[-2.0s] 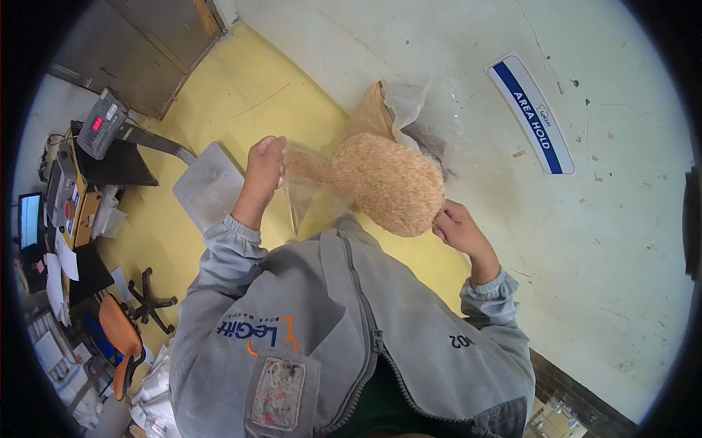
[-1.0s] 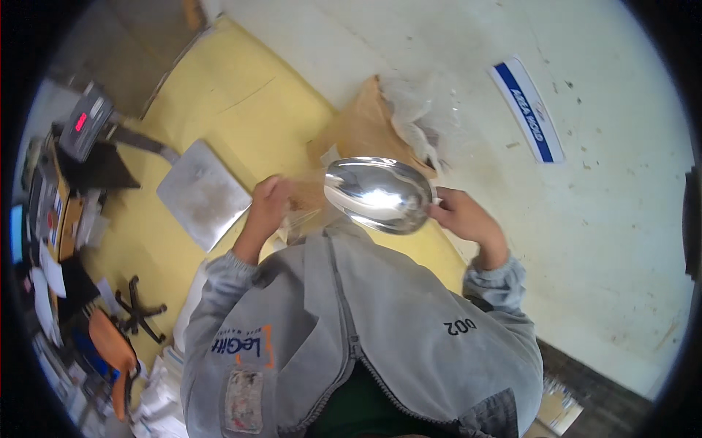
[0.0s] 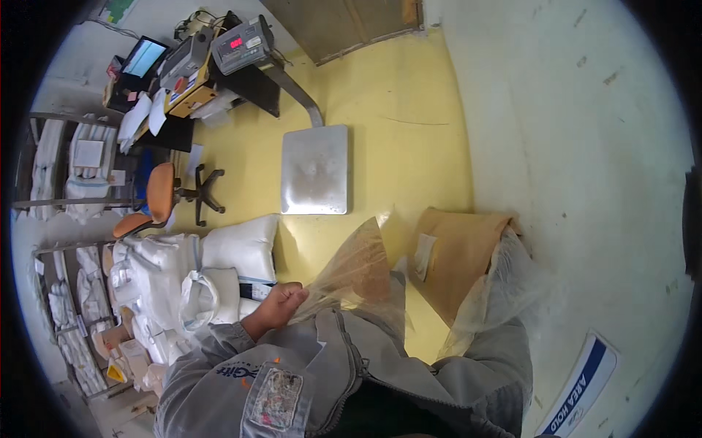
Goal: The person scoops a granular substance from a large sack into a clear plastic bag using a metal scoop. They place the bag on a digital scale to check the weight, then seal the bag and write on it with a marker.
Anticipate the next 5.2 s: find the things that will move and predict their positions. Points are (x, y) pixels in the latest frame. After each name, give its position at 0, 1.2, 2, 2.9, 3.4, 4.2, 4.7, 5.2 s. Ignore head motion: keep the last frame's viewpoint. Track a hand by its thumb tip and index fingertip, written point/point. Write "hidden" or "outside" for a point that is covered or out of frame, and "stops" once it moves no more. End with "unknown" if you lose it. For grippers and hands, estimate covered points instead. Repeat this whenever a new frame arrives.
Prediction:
metal scoop: hidden (503, 296) (498, 319) (501, 372) (410, 348) (343, 322) (290, 193) (308, 137)
clear plastic bag of granules: (360, 274) (383, 267) (377, 267) (387, 267) (386, 271) (334, 274) (299, 240) (305, 204)
left hand: (308, 292)/(297, 306) (339, 282)/(323, 293) (342, 282)/(328, 293) (353, 272)/(340, 283) (349, 280)/(333, 288) (272, 266)/(269, 272) (220, 233)/(214, 247) (224, 183)/(223, 174)
right hand: (506, 229)/(512, 229) (501, 329)/(504, 325) (490, 355)/(488, 352) (492, 411)/(485, 413) (429, 390)/(426, 392) (347, 362)/(371, 359) (311, 239)/(321, 225) (309, 183)/(314, 180)

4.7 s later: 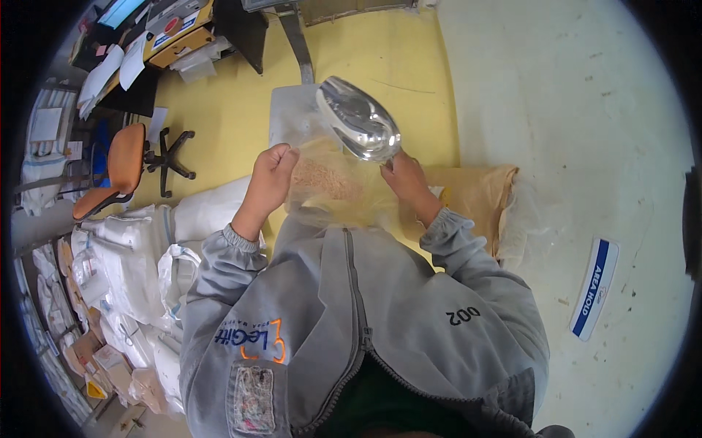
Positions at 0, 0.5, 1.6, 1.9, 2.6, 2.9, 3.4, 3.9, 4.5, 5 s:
metal scoop: (361, 120) (354, 76) (318, 77) (335, 106) (413, 186) (443, 219) (366, 167) (297, 132) (289, 130) (282, 125)
clear plastic bag of granules: (326, 181) (318, 148) (296, 132) stops
left hand: (296, 151)/(284, 170) (249, 113)/(247, 104) (243, 122)/(232, 117) (270, 202)/(268, 197) (289, 192)/(288, 196) (358, 159)/(352, 163) (288, 208)/(287, 210) (260, 269)/(265, 271) (266, 294)/(272, 296) (255, 285)/(257, 283)
right hand: (383, 166)/(392, 154) (356, 119)/(360, 116) (317, 108)/(329, 107) (348, 131)/(356, 143) (426, 214)/(429, 217) (443, 253)/(444, 257) (386, 201)/(397, 200) (310, 137)/(314, 137) (306, 138)/(309, 137) (302, 143)/(304, 140)

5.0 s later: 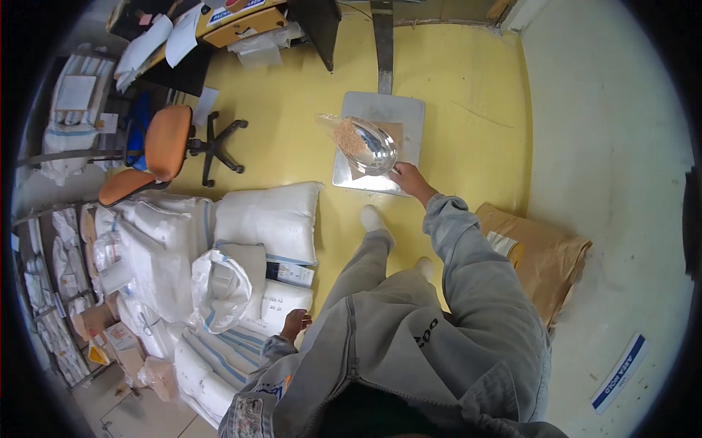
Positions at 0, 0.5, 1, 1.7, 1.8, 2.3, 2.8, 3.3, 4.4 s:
metal scoop: (367, 147) (507, 247) (591, 384) (609, 398) (607, 393) (425, 227) (357, 155) (277, 137) (157, 142)
left hand: (306, 312)/(308, 309) (323, 303)/(323, 299) (360, 287)/(361, 284) (352, 287)/(353, 288) (354, 291)/(353, 293) (330, 242)/(334, 245) (342, 216)/(344, 215) (300, 291)/(298, 291) (171, 139)/(173, 140)
right hand: (389, 174)/(391, 170) (502, 286)/(498, 285) (566, 393)/(560, 392) (598, 392)/(602, 389) (597, 389)/(603, 382) (460, 245)/(467, 240) (400, 188)/(412, 189) (314, 164)/(327, 157) (169, 151)/(172, 142)

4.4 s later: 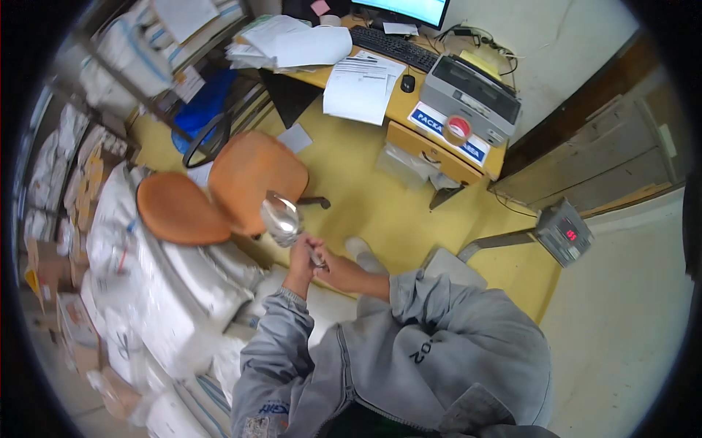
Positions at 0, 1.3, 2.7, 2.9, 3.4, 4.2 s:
metal scoop: (284, 220) (239, 192) (247, 177) (247, 177) (247, 177) hidden
clear plastic bag of granules: (444, 310) (444, 310) (394, 268) (337, 269) (314, 313) outside
left hand: (306, 233)/(311, 237) (264, 209)/(269, 216) (401, 326)/(384, 303) (321, 320)/(320, 317) (369, 364)/(369, 362) outside
right hand: (320, 269)/(322, 254) (389, 287)/(400, 284) (409, 306)/(411, 314) (355, 312)/(358, 314) (278, 368)/(269, 364) outside

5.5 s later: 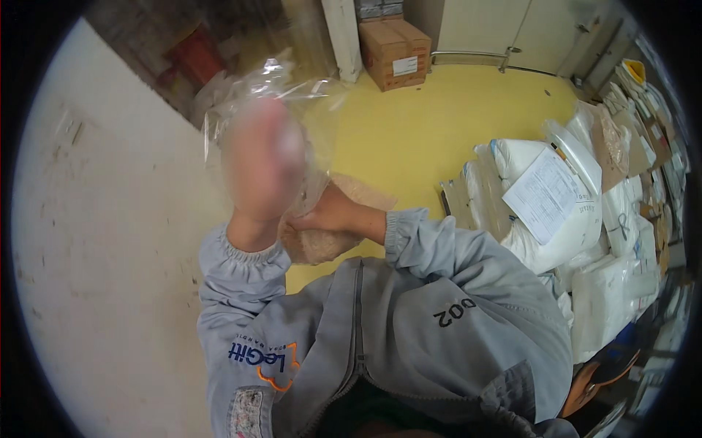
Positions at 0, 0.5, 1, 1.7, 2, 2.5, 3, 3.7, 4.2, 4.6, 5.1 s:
clear plastic bag of granules: (329, 222) (290, 129) (320, 93) (318, 85) (348, 100) (340, 80) (334, 94) (343, 100) (376, 86) (387, 88) (409, 78)
left hand: (265, 101)/(281, 121) (237, 67)/(224, 38) (321, 48)/(329, 39) (294, 52)/(306, 36) (300, 72)/(299, 73) (307, 63)/(332, 52) (305, 79)/(310, 81) (322, 66)/(317, 77) (354, 61)/(352, 58) (365, 55)/(371, 50) (394, 51)/(405, 44)
right hand: (291, 222)/(283, 178) (293, 79)/(290, 80) (311, 75)/(313, 80) (310, 68)/(309, 74) (326, 76)/(331, 78) (323, 64)/(330, 56) (310, 72)/(306, 60) (322, 74)/(324, 68) (346, 69)/(356, 53) (372, 55)/(378, 44) (402, 55)/(406, 56)

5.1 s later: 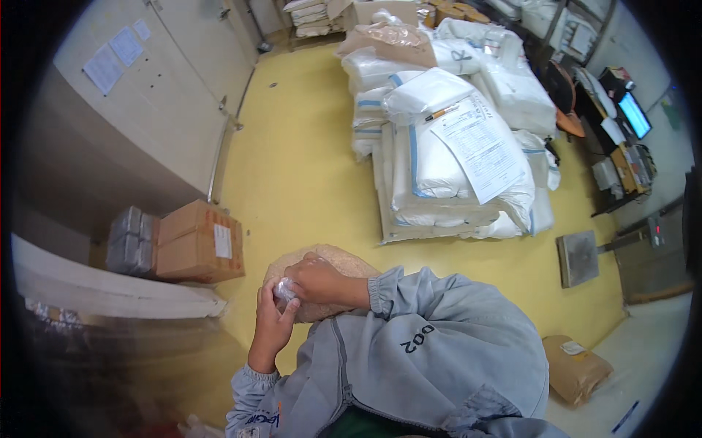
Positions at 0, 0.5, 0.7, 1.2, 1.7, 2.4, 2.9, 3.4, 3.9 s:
clear plastic bag of granules: (320, 281) (298, 244) (308, 217) (345, 114) (354, 73) (400, 50) (442, 91) (438, 56) (438, 56)
white and orange marker: (442, 112) (442, 112) (442, 112) (442, 112) (442, 112) (442, 112) (437, 116) (425, 59) (422, 52)
left hand: (293, 302)/(280, 280) (272, 232)/(273, 219) (279, 196)/(279, 187) (314, 112)/(322, 91) (338, 69)/(350, 63) (401, 11)/(405, 16) (467, 62)/(467, 71) (439, 25)/(449, 38) (403, 57)/(400, 69)
right hand: (293, 288)/(293, 280) (280, 231)/(286, 229) (282, 205)/(289, 201) (322, 96)/(331, 95) (329, 45)/(333, 35) (440, 122)/(443, 129) (434, 127)/(439, 136) (424, 75)/(421, 79) (413, 56)/(414, 63)

